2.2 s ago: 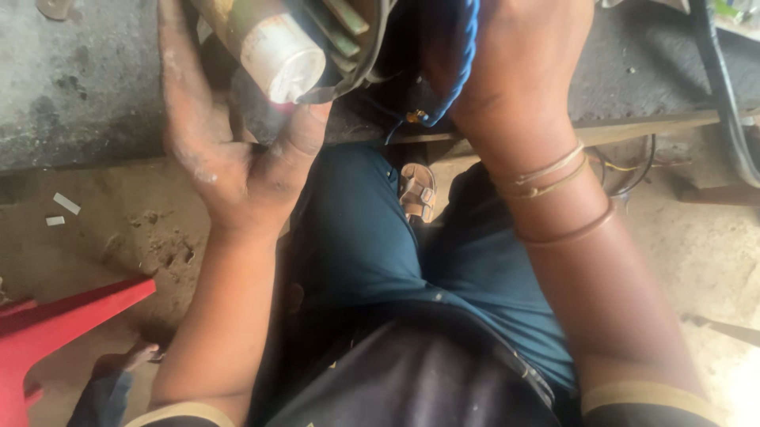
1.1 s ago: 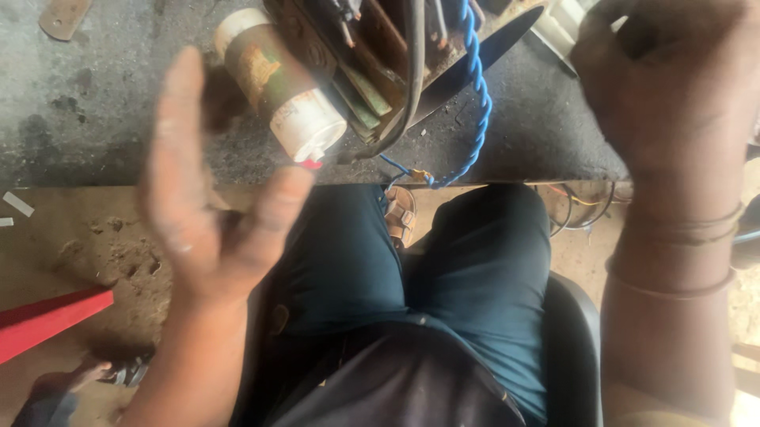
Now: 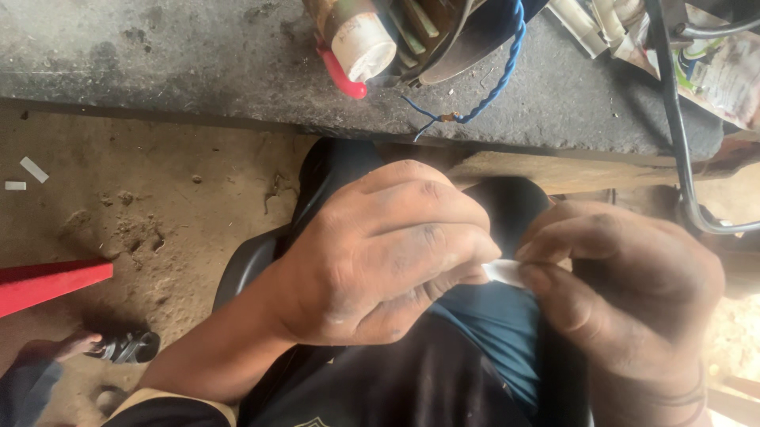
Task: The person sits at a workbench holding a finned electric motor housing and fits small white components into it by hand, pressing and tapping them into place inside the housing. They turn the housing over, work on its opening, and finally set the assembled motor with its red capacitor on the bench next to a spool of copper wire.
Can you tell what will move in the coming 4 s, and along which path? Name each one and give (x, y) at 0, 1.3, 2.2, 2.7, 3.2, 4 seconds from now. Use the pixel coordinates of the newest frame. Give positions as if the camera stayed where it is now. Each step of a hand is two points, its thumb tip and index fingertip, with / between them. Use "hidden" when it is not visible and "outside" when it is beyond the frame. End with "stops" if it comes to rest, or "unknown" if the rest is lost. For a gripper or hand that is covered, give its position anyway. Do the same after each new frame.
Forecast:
finned motor housing with capacitor and blue wire: (422, 21) (412, 15) outside outside (514, 19) (426, 4)
small white insulation strip: (503, 273) hidden hidden hidden (589, 245) hidden
left hand: (487, 280)/(484, 248) (335, 81)/(340, 31) outside unknown
right hand: (550, 294)/(537, 263) (539, 43)/(545, 38) (510, 94)/(508, 88) (566, 180)/(557, 166) (596, 248)/(602, 222) (478, 53)/(477, 39)

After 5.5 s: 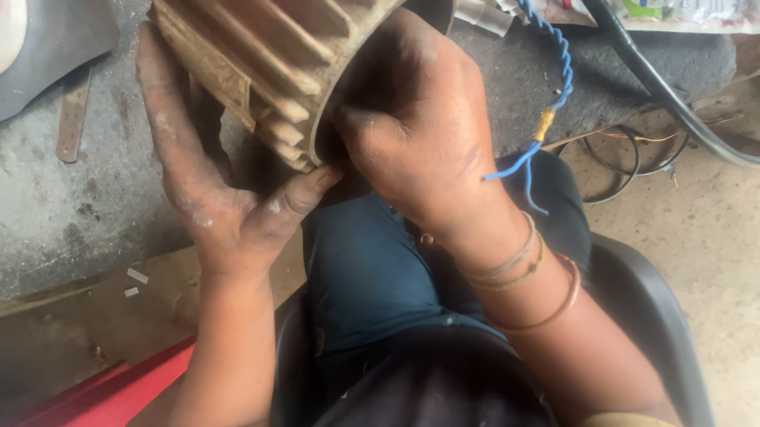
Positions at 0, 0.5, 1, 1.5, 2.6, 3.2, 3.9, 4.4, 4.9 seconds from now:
finned motor housing with capacitor and blue wire: (285, 59) (288, 57) (318, 91) (318, 91) (318, 91) (293, 74) (295, 44) (285, 13) (281, 7)
small white insulation strip: hidden hidden (423, 271) hidden (433, 356) hidden hidden hidden hidden
left hand: (316, 191)/(158, 65) (313, 183)/(165, 91) (405, 280)/(404, 259) (450, 330)/(438, 304) (417, 345)/(418, 347) (317, 201)/(197, 131) (331, 186)/(177, 89) (303, 203)/(177, 74) (304, 204)/(171, 70)
right hand: (353, 95)/(344, 37) (371, 89)/(380, 74) (427, 258)/(480, 285) (460, 262)/(498, 306) (421, 377)/(441, 368) (358, 106)/(365, 106) (326, 92)/(347, 84) (332, 100)/(337, 86) (346, 111)/(337, 102)

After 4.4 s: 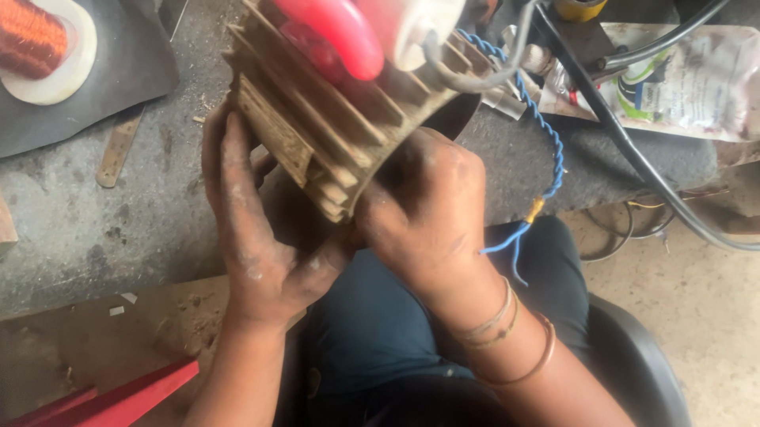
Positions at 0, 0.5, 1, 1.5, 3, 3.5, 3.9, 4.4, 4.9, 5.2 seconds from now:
finned motor housing with capacitor and blue wire: (342, 101) (339, 97) (338, 102) (340, 103) (351, 91) (348, 98) (343, 100) (343, 101) (360, 128) (360, 128)
small white insulation strip: hidden hidden hidden hidden hidden hidden hidden hidden (434, 335) (474, 380)
left hand: (331, 255)/(232, 133) (331, 256)/(229, 130) (348, 238)/(230, 139) (349, 246)/(229, 139) (363, 226)/(234, 119) (357, 230)/(237, 131) (355, 232)/(235, 121) (352, 247)/(238, 134) (419, 339)/(407, 325) (435, 388)/(432, 393)
right hand: (363, 163)/(368, 150) (375, 173)/(366, 164) (385, 178)/(375, 168) (356, 168)/(377, 165) (376, 176)/(368, 167) (369, 199)/(373, 180) (369, 201)/(367, 184) (364, 172)/(362, 152) (440, 340)/(445, 314) (487, 400)/(476, 333)

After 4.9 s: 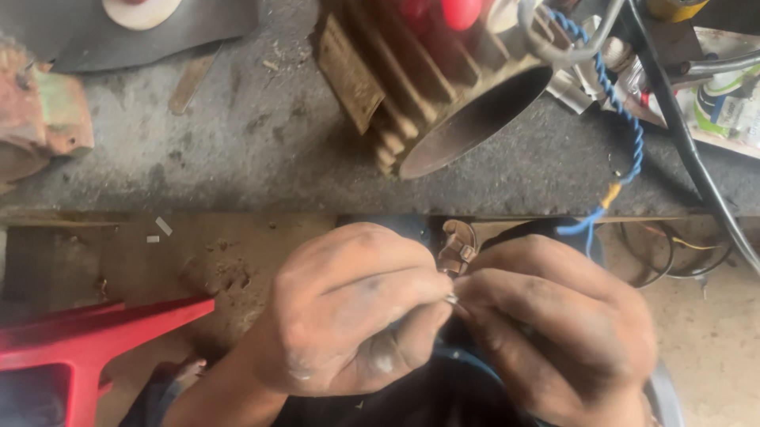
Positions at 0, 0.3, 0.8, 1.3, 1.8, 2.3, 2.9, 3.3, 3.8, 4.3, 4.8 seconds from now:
finned motor housing with capacitor and blue wire: (422, 71) (422, 71) (422, 71) (422, 71) (422, 71) (419, 94) (416, 86) (413, 70) (418, 60) (428, 66) (424, 65)
small white insulation strip: (451, 299) (480, 350) (499, 372) (463, 311) hidden hidden hidden hidden hidden (414, 148) (414, 147)
left hand: (437, 298)/(430, 281) (443, 344)/(440, 346) (470, 374)/(473, 376) (441, 317)/(447, 297) (416, 290)/(437, 234) (390, 190)/(330, 106) (400, 209)/(313, 89) (410, 180)/(311, 75) (377, 188)/(310, 49) (379, 186)/(306, 43) (389, 183)/(314, 44)
right hand: (455, 308)/(465, 284) (487, 376)/(489, 313) (510, 388)/(522, 356) (459, 292)/(472, 267) (448, 256)/(454, 228) (429, 156)/(441, 133) (410, 127)/(427, 114) (405, 104)/(427, 70) (418, 138)/(409, 125) (432, 160)/(419, 144) (416, 161)/(431, 138)

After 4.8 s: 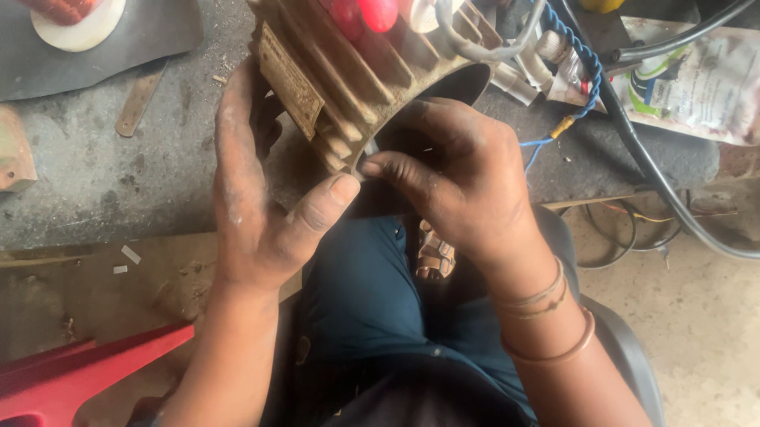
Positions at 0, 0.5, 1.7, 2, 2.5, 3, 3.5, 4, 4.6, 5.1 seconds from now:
finned motor housing with capacitor and blue wire: (362, 65) (363, 69) (364, 73) (365, 74) (322, 79) (265, 92) (272, 99) stops
small white insulation strip: hidden hidden hidden hidden hidden hidden (402, 345) (415, 330) (380, 313) (312, 164)
left hand: (343, 186)/(255, 52) (348, 181)/(257, 52) (347, 192)/(233, 59) (373, 183)/(240, 71) (330, 167)/(160, 93) (316, 195)/(141, 114) (388, 356)/(392, 327) (397, 340)/(387, 320) (370, 313)/(361, 315) (252, 234)/(237, 221)
right hand: (374, 161)/(386, 138) (366, 163)/(377, 148) (403, 151)/(407, 134) (522, 126)/(519, 101) (513, 30)/(520, 39) (521, 49)/(520, 56) (447, 351)/(453, 334) (446, 353)/(462, 340) (385, 328)/(387, 303) (325, 168)/(337, 144)

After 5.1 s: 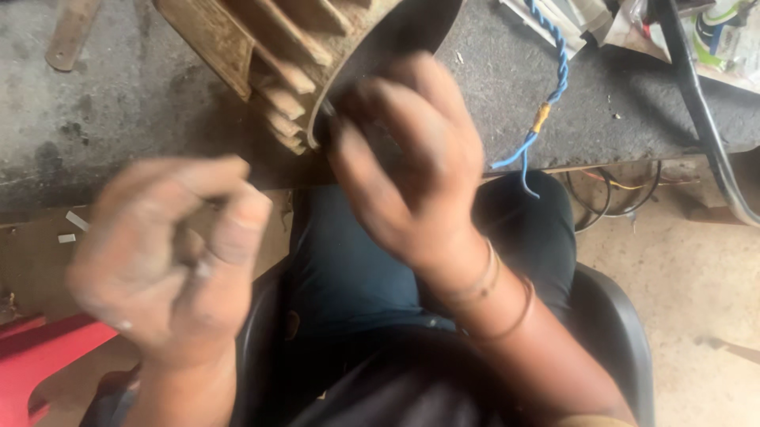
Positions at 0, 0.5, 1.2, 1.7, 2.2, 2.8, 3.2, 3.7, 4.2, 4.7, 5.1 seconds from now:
finned motor housing with capacitor and blue wire: (306, 45) (306, 45) (299, 21) (300, 5) outside outside outside (289, 3) outside outside outside
left hand: (251, 196)/(232, 180) (224, 154)/(183, 119) (230, 127)/(205, 96) (241, 123)/(212, 84) (260, 152)/(186, 10) (283, 180)/(167, 20) (283, 183)/(170, 32) (278, 181)/(171, 26) (287, 174)/(172, 32) (306, 163)/(172, 22) (297, 151)/(124, 1)
right hand: (342, 115)/(364, 84) (345, 95)/(339, 74) (313, 88)/(336, 68) (320, 98)/(316, 36) (300, 96)/(317, 42) (343, 84)/(337, 38) (364, 137)/(368, 93) (350, 98)/(348, 37) (412, 260)/(418, 244) (539, 13)/outside outside

